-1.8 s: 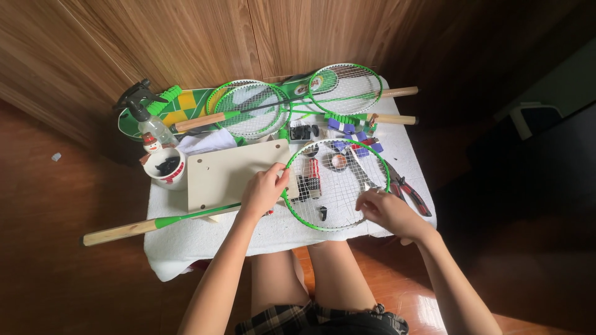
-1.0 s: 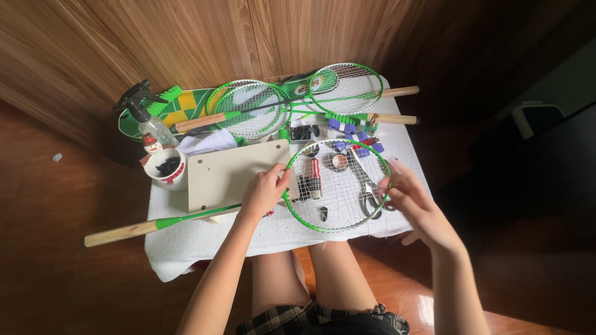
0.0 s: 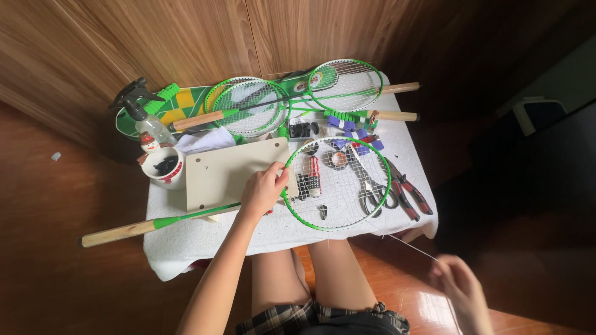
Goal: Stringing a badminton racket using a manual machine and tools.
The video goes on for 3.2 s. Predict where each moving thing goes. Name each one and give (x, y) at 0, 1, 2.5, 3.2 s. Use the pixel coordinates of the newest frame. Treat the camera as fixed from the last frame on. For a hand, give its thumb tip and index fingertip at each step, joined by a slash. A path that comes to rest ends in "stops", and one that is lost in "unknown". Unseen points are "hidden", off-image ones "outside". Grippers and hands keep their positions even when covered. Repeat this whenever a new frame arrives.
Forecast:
thin white racket string: (414, 248) (450, 268) (292, 270) (284, 279)
left hand: (287, 172)/(283, 170) (288, 169)/(284, 167) (288, 171)/(284, 168) (282, 172)/(276, 160)
right hand: (444, 267)/(437, 267) (490, 313)/(494, 315) (359, 227)/(357, 230) (384, 247)/(378, 249)

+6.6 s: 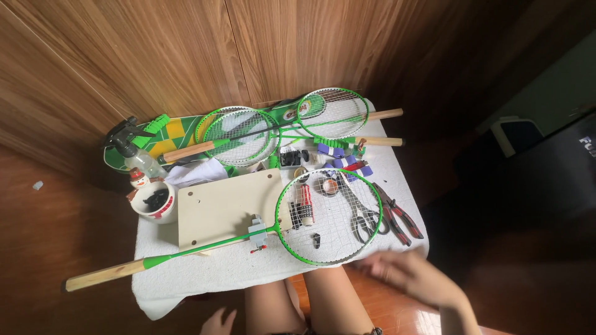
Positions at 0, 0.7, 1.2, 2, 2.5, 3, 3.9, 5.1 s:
thin white racket string: hidden (317, 173) (314, 166) (312, 165) (324, 168) (314, 172) (302, 184) (301, 183)
right hand: (373, 270)/(359, 260) (319, 174)/(318, 173) (320, 163)/(322, 164) (327, 169)/(314, 163) (329, 166)/(329, 164) (317, 173)/(317, 173) (302, 182)/(300, 181) (304, 183)/(299, 180)

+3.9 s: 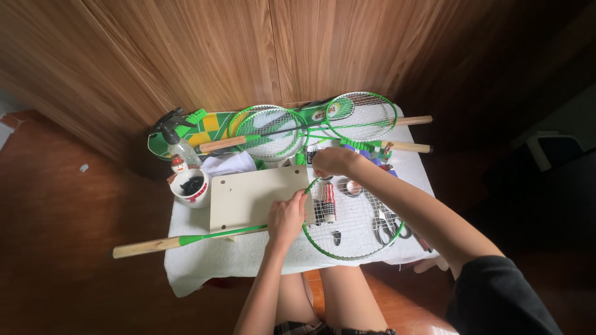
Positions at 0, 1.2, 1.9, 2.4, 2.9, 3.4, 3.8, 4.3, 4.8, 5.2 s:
thin white racket string: (321, 179) (321, 177) (350, 104) (296, 243) (313, 178) (316, 174) (318, 206) (323, 249) (326, 249) (318, 231)
left hand: (305, 196)/(307, 195) (304, 196)/(305, 195) (304, 198)/(305, 196) (301, 203)/(303, 190) (314, 177)/(315, 176) (313, 179)/(312, 177) (320, 208)/(312, 207) (330, 252)/(323, 244) (332, 247)/(325, 244) (319, 235)/(316, 244)
right hand: (322, 176)/(320, 175) (324, 177)/(319, 174) (367, 92)/(359, 86) (260, 303)/(259, 299) (293, 305)/(286, 299) (348, 288)/(338, 284) (344, 284)/(333, 278) (353, 272)/(346, 271) (356, 268)/(346, 268) (357, 265)/(346, 267)

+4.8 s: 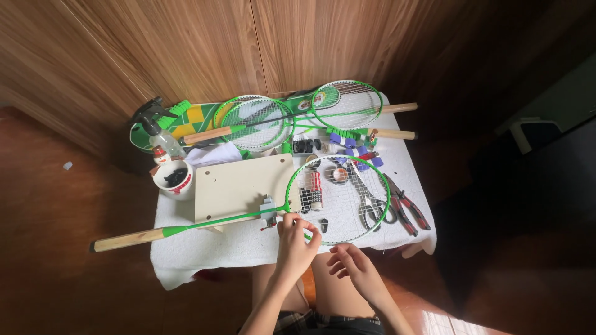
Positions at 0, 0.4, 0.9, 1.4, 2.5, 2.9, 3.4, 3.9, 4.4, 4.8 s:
thin white racket string: (311, 234) (303, 217) (299, 169) stops
left hand: (316, 232)/(310, 229) (303, 221)/(301, 230) (296, 164)/(298, 167) stops
right hand: (341, 252)/(332, 253) (342, 249)/(331, 252) (345, 253)/(339, 254) (352, 239)/(341, 242) stops

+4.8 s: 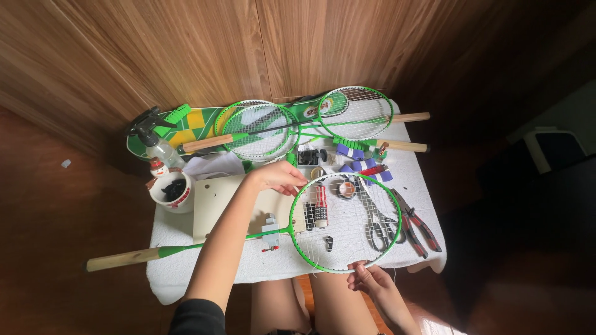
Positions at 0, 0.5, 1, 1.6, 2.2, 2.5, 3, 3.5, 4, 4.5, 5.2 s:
thin white racket string: (305, 191) (302, 191) (316, 211) (309, 197) (316, 185) (321, 184) (323, 254) (316, 281) (325, 255) (313, 251) (374, 234)
left hand: (304, 183)/(306, 186) (306, 183)/(306, 187) (296, 209)/(292, 203) (293, 210)/(291, 208) (292, 210)/(291, 208) (292, 210)/(291, 208) (291, 208)/(289, 206) (290, 208)/(288, 203) (288, 225)/(282, 214) (286, 256)/(290, 238) (292, 258)/(294, 242)
right hand: (361, 267)/(349, 270) (361, 268)/(349, 271) (326, 213)/(327, 206) (306, 196)/(309, 194) (319, 180)/(314, 188) (335, 172)/(329, 176) (329, 260)/(326, 251) (315, 295)/(314, 285) (328, 256)/(327, 248) (315, 250)/(322, 248) (407, 226)/(411, 230)

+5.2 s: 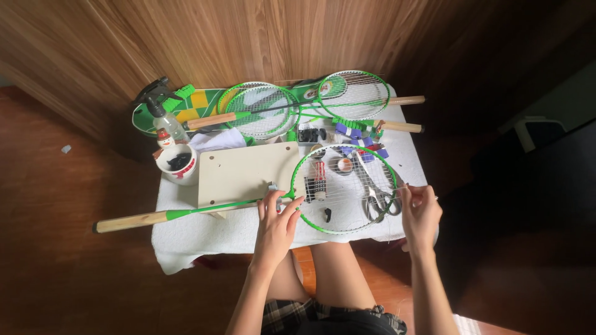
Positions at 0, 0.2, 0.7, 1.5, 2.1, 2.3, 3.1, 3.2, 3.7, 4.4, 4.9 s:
thin white racket string: (372, 197) (373, 209) (412, 270) (393, 250) (391, 249) (391, 248) (403, 198) (414, 198) (505, 242) (443, 244) (375, 255)
right hand: (403, 188)/(406, 193) (390, 208)/(392, 208) (499, 217)/(481, 204) (399, 196)/(395, 197) (401, 198)/(396, 199) (399, 194)/(395, 197) (416, 201)/(424, 198) (434, 202)/(441, 200) (429, 204)/(439, 203) (403, 268)/(412, 265) (376, 286)/(378, 287)

